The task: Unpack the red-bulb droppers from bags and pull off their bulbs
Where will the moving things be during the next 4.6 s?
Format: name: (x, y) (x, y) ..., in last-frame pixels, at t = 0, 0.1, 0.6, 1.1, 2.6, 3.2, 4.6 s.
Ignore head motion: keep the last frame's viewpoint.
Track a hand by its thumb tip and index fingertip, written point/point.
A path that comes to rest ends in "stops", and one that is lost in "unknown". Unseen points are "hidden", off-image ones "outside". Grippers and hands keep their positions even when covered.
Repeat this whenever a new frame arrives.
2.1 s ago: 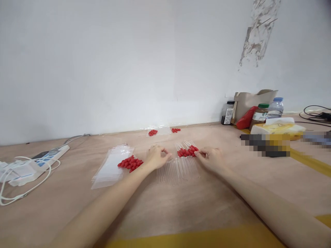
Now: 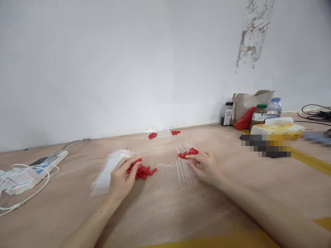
clear dropper tube: hidden hidden hidden hidden (171, 138) (175, 180) hidden
left hand: (136, 165)/(140, 160) (132, 160)/(135, 154) (145, 166)/(146, 165) (148, 168)/(147, 167) (176, 142)/(174, 141) (166, 181)/(167, 179) (152, 170)/(152, 169)
right hand: (190, 160)/(187, 158) (187, 162)/(184, 162) (177, 172)/(175, 173) (171, 187)/(173, 174) (199, 154)/(197, 156) (177, 181)/(173, 177) (186, 163)/(184, 163)

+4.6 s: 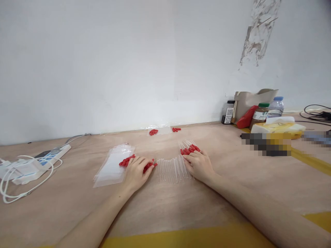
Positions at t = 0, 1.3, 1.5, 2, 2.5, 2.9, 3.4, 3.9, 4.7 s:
red rubber bulb: hidden hidden hidden hidden (186, 150) (176, 167) (175, 173) (194, 150) (198, 158)
clear dropper tube: hidden hidden hidden hidden (173, 149) (166, 169) (168, 174) (162, 164) (160, 167)
left hand: (152, 165)/(152, 164) (190, 180)/(184, 158) (189, 176)/(184, 158) (171, 181)/(170, 160) (161, 163)/(164, 154) (166, 169)/(166, 168) (166, 173)/(166, 174) (156, 167)/(161, 163) (163, 171)/(166, 170)
right hand: (185, 158)/(183, 159) (199, 146)/(200, 148) (197, 146)/(197, 146) (196, 147)/(195, 148) (193, 150)/(189, 149) (180, 169)/(177, 165) (177, 174)/(177, 174) (195, 153)/(192, 153) (196, 158)/(199, 161)

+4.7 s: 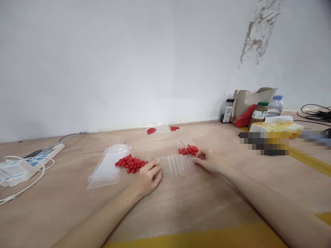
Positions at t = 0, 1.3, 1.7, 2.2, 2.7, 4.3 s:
red rubber bulb: hidden (192, 150) (181, 164) (175, 175) (200, 146) (204, 156)
clear dropper tube: hidden (187, 141) (171, 164) (166, 175) (150, 154) hidden
left hand: (160, 172)/(164, 171) (158, 171)/(160, 164) (163, 168)/(168, 161) (163, 174)/(165, 175) (146, 161)/(151, 158) (165, 181)/(165, 170)
right hand: (195, 158)/(197, 160) (192, 143)/(193, 146) (182, 166)/(178, 161) (177, 175)/(177, 175) (197, 151)/(194, 151) (201, 150)/(202, 149)

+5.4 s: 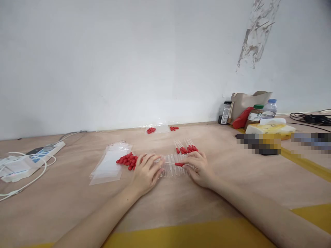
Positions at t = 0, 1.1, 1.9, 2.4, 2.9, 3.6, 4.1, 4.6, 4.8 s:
red rubber bulb: (180, 165) (204, 142) (200, 154) (200, 154) hidden hidden hidden hidden hidden
clear dropper tube: (169, 163) (155, 150) (160, 164) hidden hidden hidden hidden hidden hidden
red rubber bulb: hidden hidden hidden hidden hidden (186, 146) (179, 171) (177, 175) (191, 162)
clear dropper tube: hidden hidden hidden hidden hidden (179, 142) (171, 172) (170, 175) (159, 164)
left hand: (162, 168)/(166, 160) (150, 159)/(155, 151) (165, 169)/(168, 167) (170, 177)/(169, 167) (163, 176)/(167, 166) (163, 174)/(159, 153) (168, 173)/(172, 169) (167, 176)/(169, 176) (156, 166)/(158, 166)
right hand: (186, 166)/(180, 165) (204, 143)/(200, 142) (198, 154)/(199, 154) (198, 153)/(199, 156) (197, 151)/(196, 153) (184, 145)/(186, 148) (180, 171)/(180, 172) (181, 174)/(180, 175) (191, 162)/(188, 162)

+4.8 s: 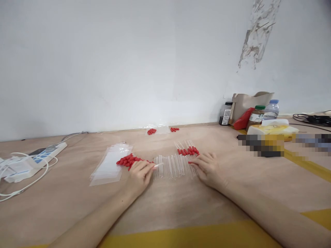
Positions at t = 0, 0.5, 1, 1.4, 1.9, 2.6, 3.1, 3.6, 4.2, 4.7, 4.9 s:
red rubber bulb: (191, 163) (203, 148) (201, 157) hidden hidden hidden hidden hidden hidden hidden hidden
clear dropper tube: (158, 165) (154, 156) (156, 166) hidden hidden hidden hidden hidden hidden hidden hidden
red rubber bulb: hidden hidden hidden hidden hidden (192, 151) (177, 169) (177, 174) (206, 147) (202, 153) (202, 153)
clear dropper tube: hidden hidden hidden hidden hidden (185, 143) (169, 170) (169, 174) (163, 156) (165, 164) (165, 165)
left hand: (155, 167)/(158, 167) (151, 161)/(154, 161) (158, 169)/(160, 167) (158, 169)/(159, 167) (156, 166)/(157, 165) (154, 165)/(156, 162) (167, 171)/(170, 166) (165, 174)/(168, 174) (159, 160)/(164, 156) (165, 168)/(169, 166) (168, 171)/(171, 166)
right hand: (191, 164)/(188, 164) (203, 151)/(204, 149) (197, 158)/(198, 159) (200, 152)/(199, 153) (198, 151)/(198, 153) (190, 146)/(191, 148) (181, 169)/(182, 170) (179, 175)/(179, 175) (202, 148)/(201, 148) (199, 152)/(201, 155) (198, 153)/(199, 155)

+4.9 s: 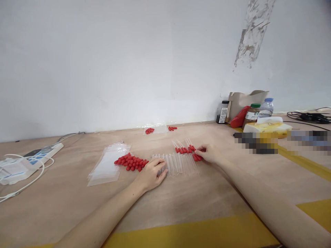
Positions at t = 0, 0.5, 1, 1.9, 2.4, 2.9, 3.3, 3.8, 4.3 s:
red rubber bulb: hidden hidden hidden (192, 149) (179, 167) (175, 172) (184, 165) (202, 144) (199, 150)
clear dropper tube: hidden hidden hidden (188, 142) (169, 167) (168, 172) (161, 170) (160, 155) (161, 163)
left hand: (166, 170)/(169, 165) (172, 179)/(172, 164) (166, 173)/(168, 165) (165, 173)/(168, 166) (165, 169)/(168, 161) (167, 173)/(167, 172) (158, 171)/(160, 171) (156, 159)/(162, 155) (164, 166)/(165, 165)
right hand: (196, 151)/(197, 153) (197, 148)/(198, 153) (200, 145)/(201, 151) (190, 146)/(194, 149) (183, 167)/(183, 168) (177, 173)/(175, 171) (187, 165)/(185, 166) (203, 146)/(201, 143) (199, 151)/(198, 151)

